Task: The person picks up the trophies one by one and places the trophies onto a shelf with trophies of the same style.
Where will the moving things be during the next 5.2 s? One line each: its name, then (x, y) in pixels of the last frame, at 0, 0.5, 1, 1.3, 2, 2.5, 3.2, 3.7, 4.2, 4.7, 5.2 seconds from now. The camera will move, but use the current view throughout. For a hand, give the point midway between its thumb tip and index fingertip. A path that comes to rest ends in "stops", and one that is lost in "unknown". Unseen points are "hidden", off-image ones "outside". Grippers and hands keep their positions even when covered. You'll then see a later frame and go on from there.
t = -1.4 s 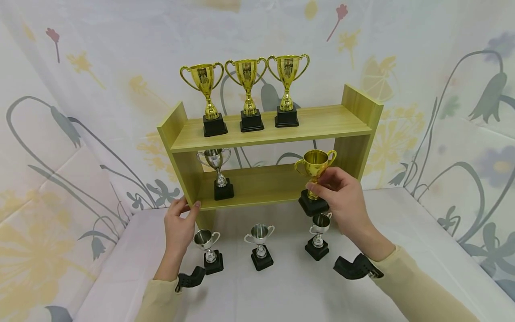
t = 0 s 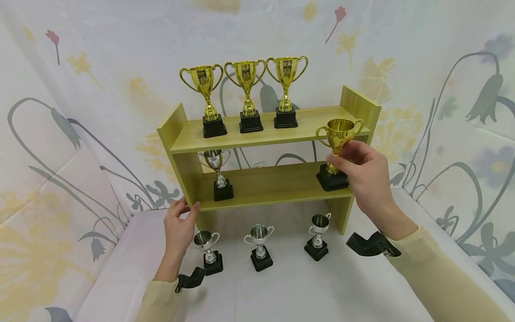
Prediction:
gold trophy with black base: (336, 153) (342, 141) (346, 128) (348, 121) (352, 106) (348, 98) (338, 94) (334, 92) (331, 91) stops
right hand: (333, 155) (339, 143) (342, 130) (343, 122) (347, 108) (344, 101) (335, 93) (331, 95) (328, 92) stops

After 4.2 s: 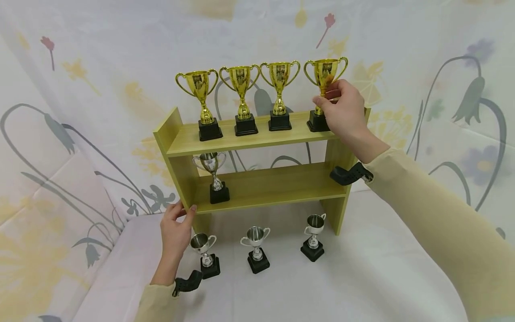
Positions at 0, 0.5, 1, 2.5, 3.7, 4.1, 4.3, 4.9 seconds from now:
right hand: (320, 95) (319, 95) (318, 95) (324, 98) (335, 120) (343, 140) (344, 155) (341, 194)

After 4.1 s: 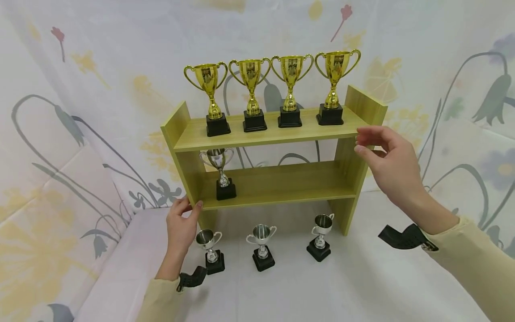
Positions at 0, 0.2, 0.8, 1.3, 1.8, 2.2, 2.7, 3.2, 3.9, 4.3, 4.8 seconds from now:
right hand: (357, 139) (357, 155) (352, 195) (340, 210) (331, 224) (331, 225) (326, 233) stops

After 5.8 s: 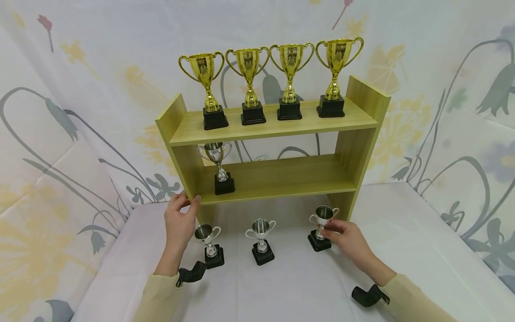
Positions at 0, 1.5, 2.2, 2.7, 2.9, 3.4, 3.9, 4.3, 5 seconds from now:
silver trophy with black base: (322, 229) (324, 225) (323, 222) (322, 219) (323, 219) (322, 215) (318, 212) (316, 209) (308, 202)
right hand: (321, 229) (324, 226) (324, 224) (322, 221) (322, 220) (320, 217) (318, 214) (315, 212) (308, 203)

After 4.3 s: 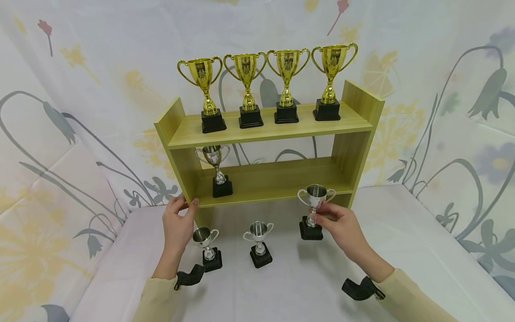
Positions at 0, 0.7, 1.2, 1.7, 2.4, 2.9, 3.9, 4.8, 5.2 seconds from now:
silver trophy with black base: (313, 211) (306, 204) (301, 199) (295, 193) (291, 186) (290, 183) (283, 175) (280, 171) (276, 170)
right hand: (313, 213) (305, 205) (301, 200) (295, 194) (292, 188) (290, 184) (283, 176) (280, 174) (276, 173)

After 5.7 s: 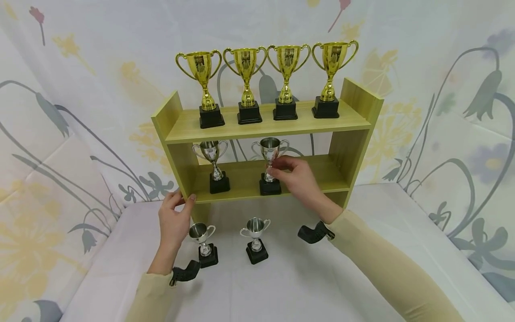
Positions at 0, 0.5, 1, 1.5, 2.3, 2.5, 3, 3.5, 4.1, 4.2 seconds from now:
silver trophy with black base: (270, 165) (264, 166) (258, 165) (255, 164) (251, 164) stops
right hand: (271, 168) (265, 168) (259, 166) (257, 165) (253, 165) stops

